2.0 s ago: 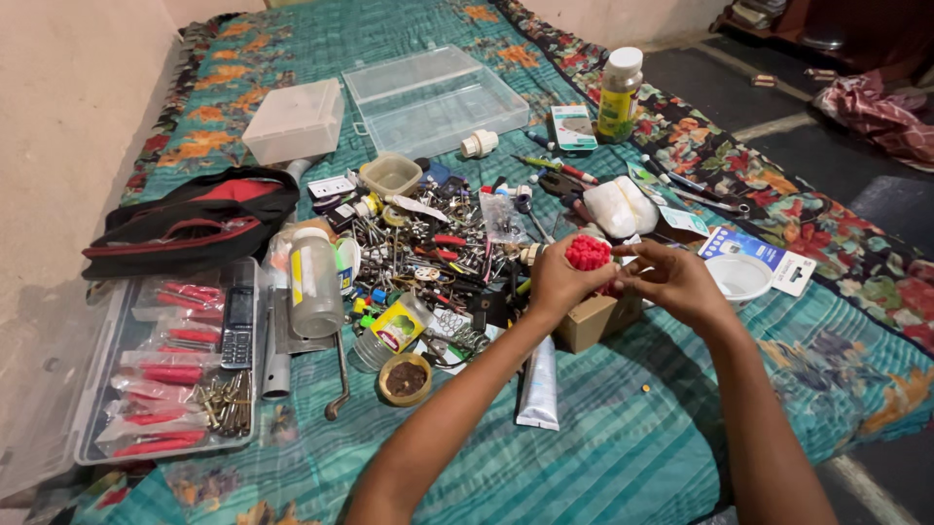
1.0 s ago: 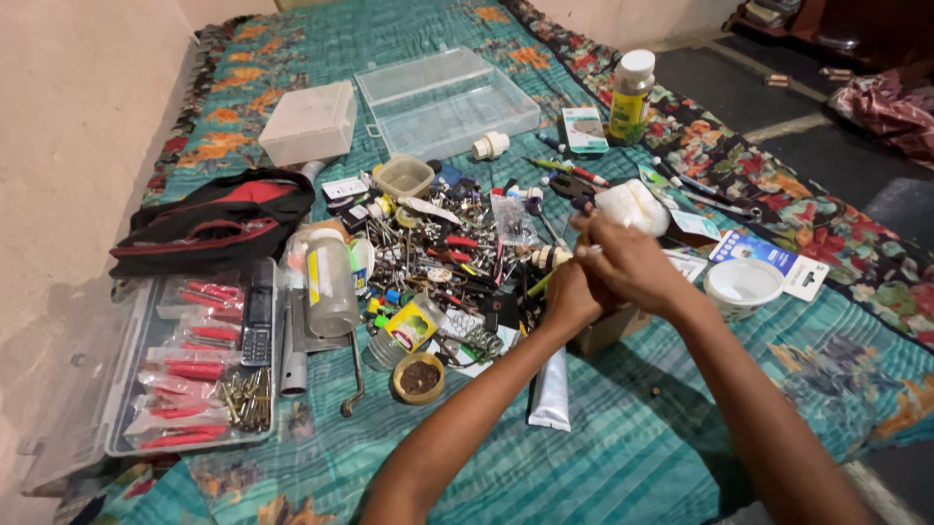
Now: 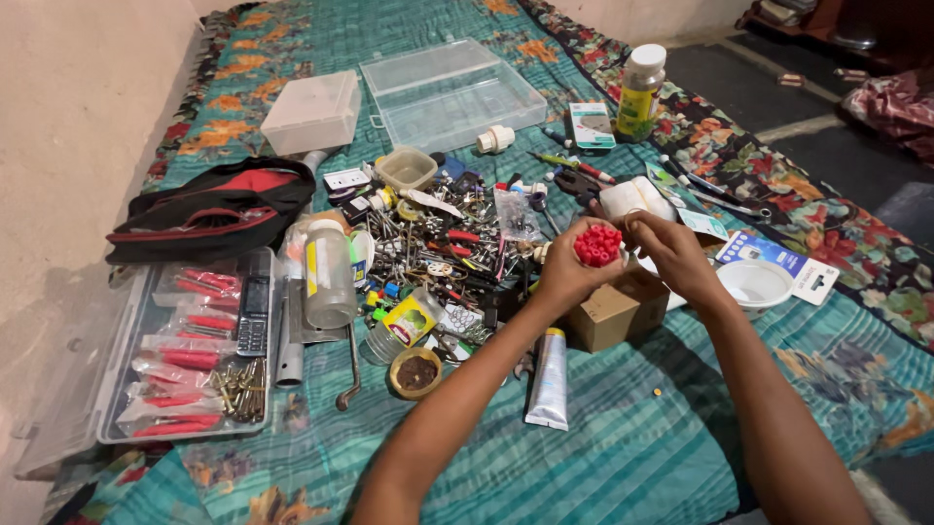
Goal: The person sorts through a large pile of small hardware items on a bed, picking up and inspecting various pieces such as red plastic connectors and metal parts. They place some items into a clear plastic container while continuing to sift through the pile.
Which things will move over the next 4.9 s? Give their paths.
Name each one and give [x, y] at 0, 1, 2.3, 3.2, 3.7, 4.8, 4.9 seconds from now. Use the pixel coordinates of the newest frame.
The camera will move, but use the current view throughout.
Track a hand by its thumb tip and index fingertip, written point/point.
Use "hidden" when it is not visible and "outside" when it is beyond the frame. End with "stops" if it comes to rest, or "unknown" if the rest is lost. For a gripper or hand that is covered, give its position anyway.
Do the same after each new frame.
bundle of red plastic wall plugs: [597, 245] [586, 249] [556, 241] [545, 209] [570, 225] stops
left hand: [625, 262]/[611, 235] [609, 259]/[606, 236] [570, 255]/[575, 240] [564, 237]/[567, 205] [591, 246]/[592, 220] stops
right hand: [636, 226]/[619, 233] [611, 268]/[598, 207] [645, 221]/[630, 201] [642, 206]/[614, 195] [648, 207]/[630, 197] [606, 223]/[625, 180] [606, 224]/[626, 175]

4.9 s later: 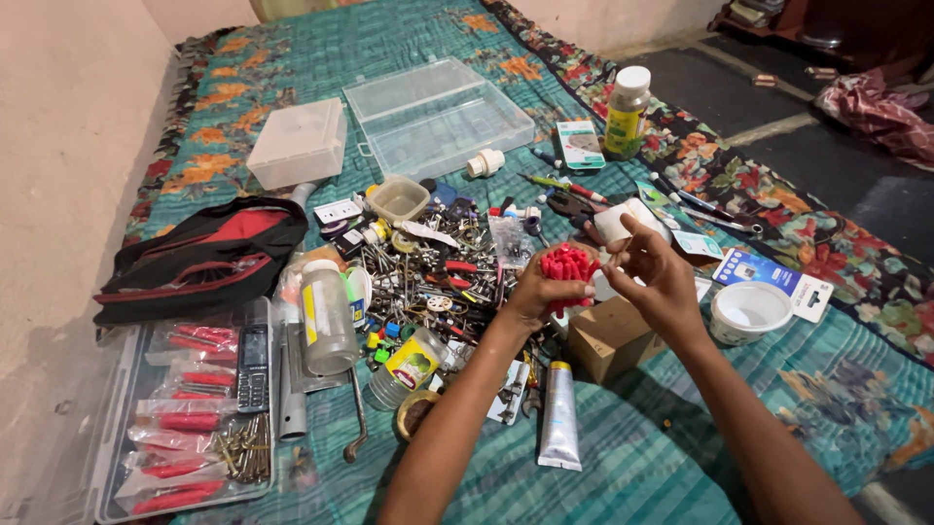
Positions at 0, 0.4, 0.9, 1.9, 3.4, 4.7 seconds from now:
bundle of red plastic wall plugs: [566, 268] [582, 275] [582, 278] [551, 263] [511, 232] [542, 267]
left hand: [590, 292]/[590, 261] [603, 297]/[606, 267] [596, 301]/[601, 278] [571, 273]/[574, 263] [538, 243]/[525, 226] [539, 284]/[528, 187]
right hand: [607, 269]/[624, 218] [627, 258]/[638, 224] [663, 274]/[648, 287] [676, 255]/[641, 260] [575, 237]/[570, 228] [532, 292]/[537, 249]

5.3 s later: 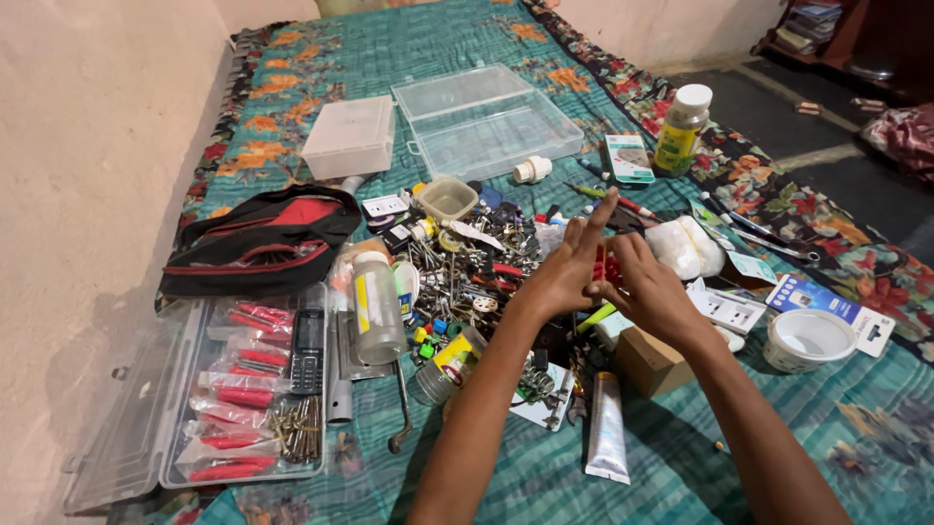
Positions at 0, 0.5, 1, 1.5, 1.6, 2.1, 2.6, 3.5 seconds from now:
bundle of red plastic wall plugs: [606, 267] [604, 272] [599, 272] [590, 269] [592, 267] [585, 264] [587, 263] [611, 253]
left hand: [596, 289]/[611, 192] [596, 296]/[615, 197] [591, 292]/[597, 187] [589, 298]/[589, 189] [590, 297]/[589, 189] [598, 304]/[580, 186] [599, 302]/[586, 186] [627, 255]/[624, 208]
right hand: [589, 290]/[609, 251] [590, 291]/[612, 267] [582, 284]/[590, 268] [579, 281]/[589, 268] [578, 280]/[590, 266] [578, 273]/[576, 270] [580, 271]/[574, 269] [645, 238]/[631, 246]

